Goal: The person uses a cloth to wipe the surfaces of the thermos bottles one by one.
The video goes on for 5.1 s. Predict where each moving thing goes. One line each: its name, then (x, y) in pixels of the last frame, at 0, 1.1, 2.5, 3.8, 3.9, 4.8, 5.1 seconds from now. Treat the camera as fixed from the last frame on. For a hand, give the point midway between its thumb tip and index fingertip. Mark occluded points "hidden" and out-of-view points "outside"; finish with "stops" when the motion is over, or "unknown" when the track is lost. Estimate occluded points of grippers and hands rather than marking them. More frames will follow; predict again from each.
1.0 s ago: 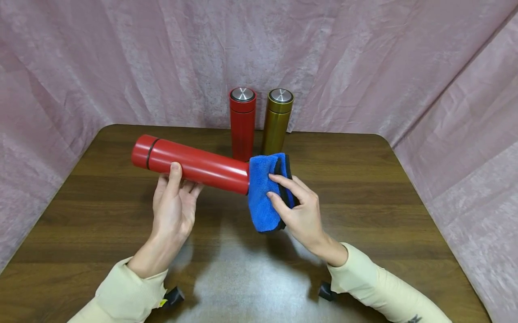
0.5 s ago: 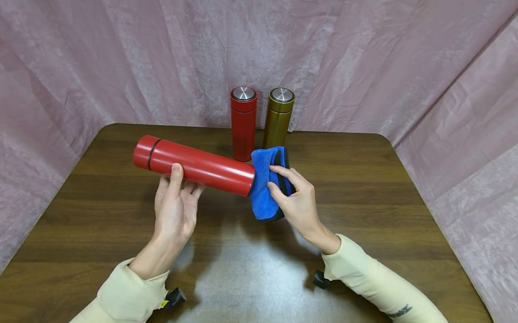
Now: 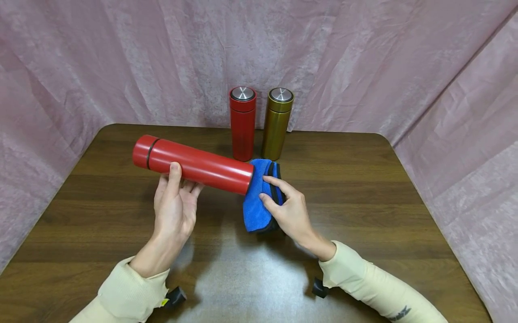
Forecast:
red thermos bottle: (193, 165) (190, 163) (182, 169) hidden hidden (112, 151) (116, 151)
blue cloth with black trim: (261, 196) (256, 217) (259, 224) (292, 223) (292, 223) (301, 216) (306, 211)
left hand: (176, 159) (172, 156) (166, 164) unknown
right hand: (259, 186) (255, 208) (254, 212) (286, 210) (287, 209) (296, 202) (302, 197)

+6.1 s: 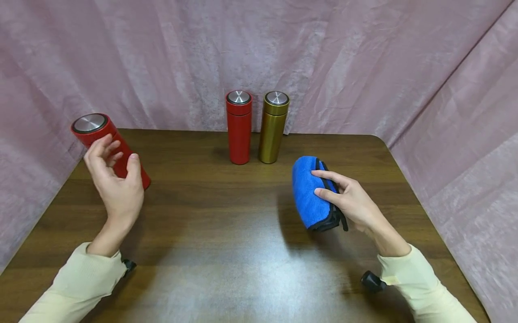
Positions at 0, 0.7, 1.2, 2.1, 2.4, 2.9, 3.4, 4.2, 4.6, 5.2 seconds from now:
red thermos bottle: (239, 128) (239, 128) (239, 128) (239, 127) (238, 129) (232, 141) (230, 165) (238, 198) stops
blue cloth with black trim: (313, 194) (312, 182) (307, 182) (304, 183) (304, 182) (304, 182) (303, 181) (301, 187) (309, 196) (300, 200)
left hand: (122, 145) (203, 133) (226, 127) (236, 122) (235, 123) (231, 136) (229, 160) (236, 196) stops
right hand: (310, 181) (309, 170) (305, 172) (301, 173) (301, 173) (301, 171) (300, 170) (299, 176) (304, 182) (295, 185)

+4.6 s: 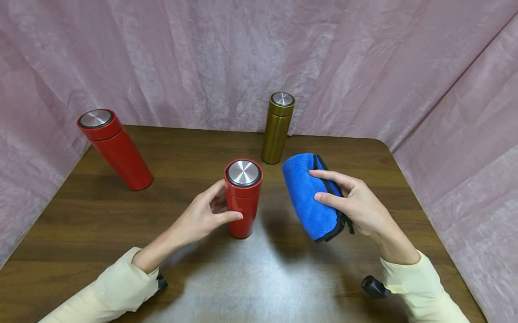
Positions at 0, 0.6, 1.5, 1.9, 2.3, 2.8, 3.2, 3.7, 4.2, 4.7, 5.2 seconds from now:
blue cloth with black trim: (313, 197) (306, 201) (286, 176) (298, 189) (297, 194) (291, 197) (274, 187) (272, 169) (286, 182) (282, 190) (271, 184)
right hand: (309, 184) (301, 187) (278, 164) (288, 176) (287, 182) (278, 184) (263, 173) (262, 157) (276, 169) (271, 179) (260, 172)

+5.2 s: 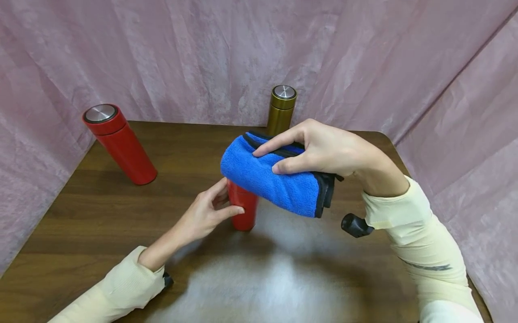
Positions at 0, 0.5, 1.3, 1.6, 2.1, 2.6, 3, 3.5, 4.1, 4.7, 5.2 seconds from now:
blue cloth with black trim: (274, 176) (272, 162) (295, 177) (295, 184) (278, 178) (273, 164) (276, 154) (278, 137) (273, 175) (271, 203) (270, 219)
right hand: (262, 165) (262, 151) (283, 164) (281, 171) (267, 166) (263, 152) (267, 142) (277, 131) (268, 171) (264, 193) (260, 203)

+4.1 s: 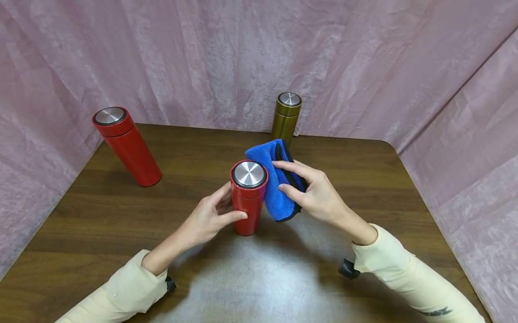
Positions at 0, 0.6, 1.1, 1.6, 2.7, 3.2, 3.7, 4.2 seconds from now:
blue cloth with black trim: (277, 180) (274, 208) (273, 224) (279, 217) (282, 177) (278, 200) (274, 221) (272, 225)
right hand: (272, 176) (267, 198) (263, 208) (267, 196) (280, 172) (271, 192) (266, 208) (263, 209)

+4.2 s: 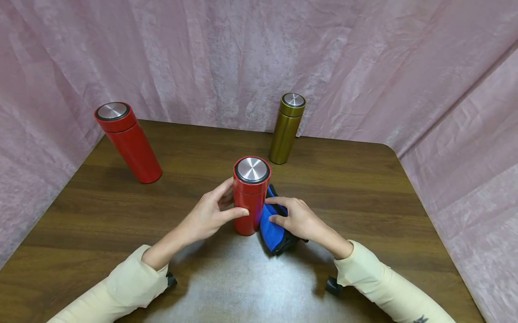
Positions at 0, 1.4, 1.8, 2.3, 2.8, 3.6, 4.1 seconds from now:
red thermos bottle: (250, 196) (245, 181) stops
blue cloth with black trim: (274, 225) (275, 164) (263, 170) (262, 189) (270, 212) (279, 238) (281, 221)
left hand: (245, 192) (240, 169) stops
right hand: (264, 209) (272, 160) (261, 170) (260, 188) (265, 210) (272, 234) (269, 210)

